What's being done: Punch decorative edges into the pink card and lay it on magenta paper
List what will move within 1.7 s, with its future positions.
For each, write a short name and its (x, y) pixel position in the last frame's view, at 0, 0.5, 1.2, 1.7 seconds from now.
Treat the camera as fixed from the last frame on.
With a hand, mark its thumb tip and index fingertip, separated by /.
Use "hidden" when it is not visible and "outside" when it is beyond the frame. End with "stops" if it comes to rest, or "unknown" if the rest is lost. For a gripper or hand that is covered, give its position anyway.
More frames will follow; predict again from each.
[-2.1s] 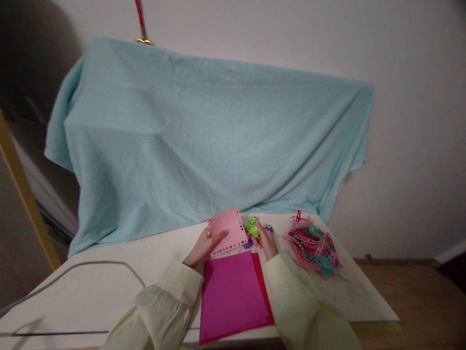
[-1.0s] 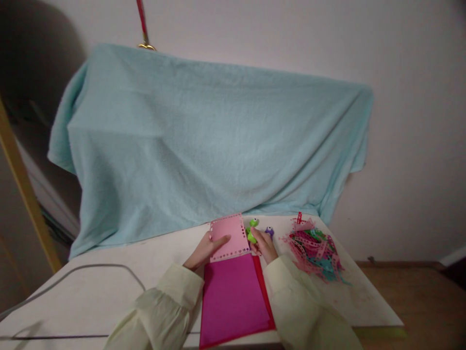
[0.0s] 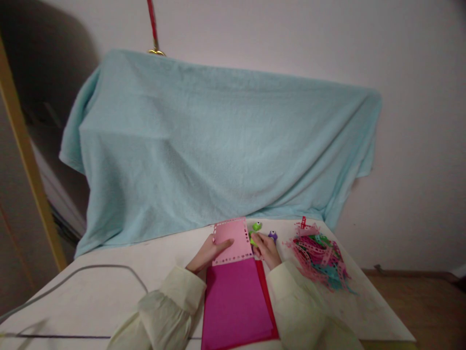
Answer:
left hand: (233, 240)/(234, 238) (234, 241)/(234, 240) (233, 240)/(234, 238) (234, 241)/(226, 251)
right hand: (253, 234)/(254, 245) (253, 235)/(254, 245) (249, 240)/(252, 248) (245, 248)/(251, 249)

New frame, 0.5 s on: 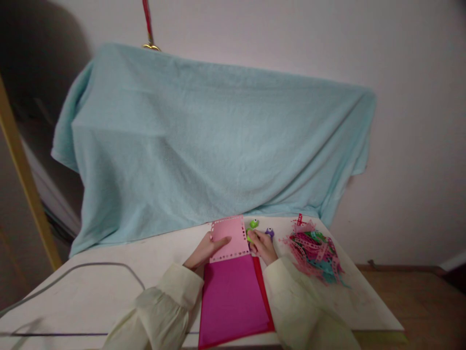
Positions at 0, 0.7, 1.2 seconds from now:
left hand: (231, 238)/(231, 237) (231, 237)/(231, 235) (231, 238)/(224, 248)
right hand: (250, 232)/(251, 242) (246, 237)/(250, 244) (242, 245)/(248, 246)

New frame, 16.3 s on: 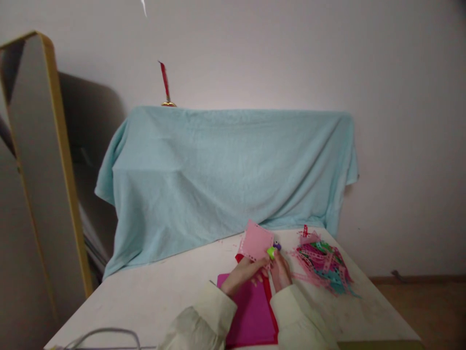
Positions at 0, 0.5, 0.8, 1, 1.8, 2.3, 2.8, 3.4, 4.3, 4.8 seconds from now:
pink card with punched edges: (256, 242) (245, 242) (243, 242) (244, 241) (245, 237) (245, 238) (245, 238) (215, 238) (220, 237) (227, 237)
left hand: (269, 258)/(270, 267) (256, 252)/(258, 264) (255, 253)/(256, 260) unknown

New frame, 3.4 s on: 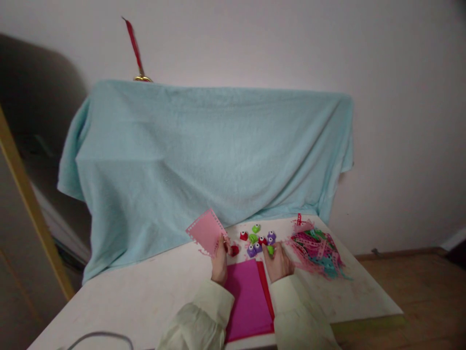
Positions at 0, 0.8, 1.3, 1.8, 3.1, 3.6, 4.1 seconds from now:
pink card with punched edges: (208, 232) (213, 231) (220, 231) (232, 232) hidden hidden (174, 231)
left hand: (222, 235)/(230, 247) (230, 234)/(235, 243) (235, 237)/(241, 253) (243, 240)/(246, 258) unknown
right hand: (265, 245)/(272, 248) (254, 253)/(254, 241) (261, 247)/(259, 238) (264, 245)/(262, 238) (261, 245)/(259, 242) (260, 246)/(257, 243) (258, 248)/(255, 244)

